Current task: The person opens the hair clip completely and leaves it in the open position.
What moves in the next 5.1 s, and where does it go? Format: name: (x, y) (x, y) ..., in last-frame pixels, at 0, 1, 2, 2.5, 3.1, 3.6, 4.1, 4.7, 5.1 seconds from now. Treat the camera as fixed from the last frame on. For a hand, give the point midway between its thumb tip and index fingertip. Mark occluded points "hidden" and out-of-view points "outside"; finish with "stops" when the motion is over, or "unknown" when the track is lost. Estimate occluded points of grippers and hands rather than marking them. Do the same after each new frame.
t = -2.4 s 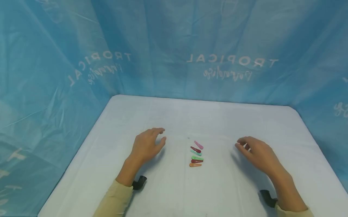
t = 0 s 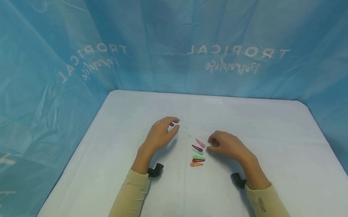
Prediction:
pink snap hair clip: (201, 143) (200, 143) (202, 142) (206, 139) (202, 139) stops
left hand: (179, 124) (183, 127) (183, 128) (183, 125) (186, 132) (187, 134) (188, 136) (192, 139) (193, 140)

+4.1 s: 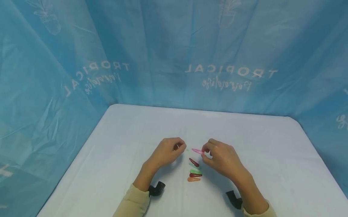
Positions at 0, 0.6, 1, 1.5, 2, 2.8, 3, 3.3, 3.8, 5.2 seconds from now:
pink snap hair clip: (198, 151) (198, 152) (198, 153) (196, 153) (195, 152) (194, 145) (195, 145) stops
right hand: (205, 156) (204, 156) (203, 157) (201, 157) (201, 156) (201, 149) (202, 148) (201, 151) (202, 149) (203, 148)

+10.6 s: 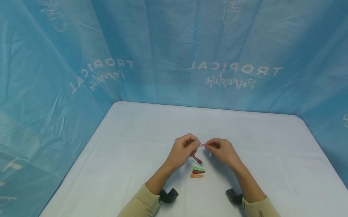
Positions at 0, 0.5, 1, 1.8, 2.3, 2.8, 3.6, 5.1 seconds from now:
pink snap hair clip: (203, 145) (203, 149) (203, 151) (200, 154) stops
right hand: (206, 147) (207, 150) (206, 152) (204, 153) (203, 158) (202, 162) (202, 163) (206, 158)

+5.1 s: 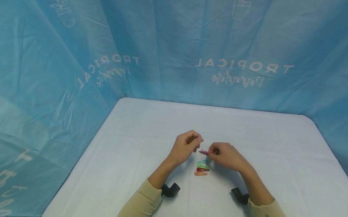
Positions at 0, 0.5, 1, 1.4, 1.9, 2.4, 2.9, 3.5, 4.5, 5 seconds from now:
dark red snap hair clip: (206, 153) (207, 150) (208, 147) (209, 146) (208, 146) (208, 144) (208, 141) stops
right hand: (211, 156) (213, 154) (212, 150) (212, 149) (212, 149) (212, 148) (214, 144) (213, 142) stops

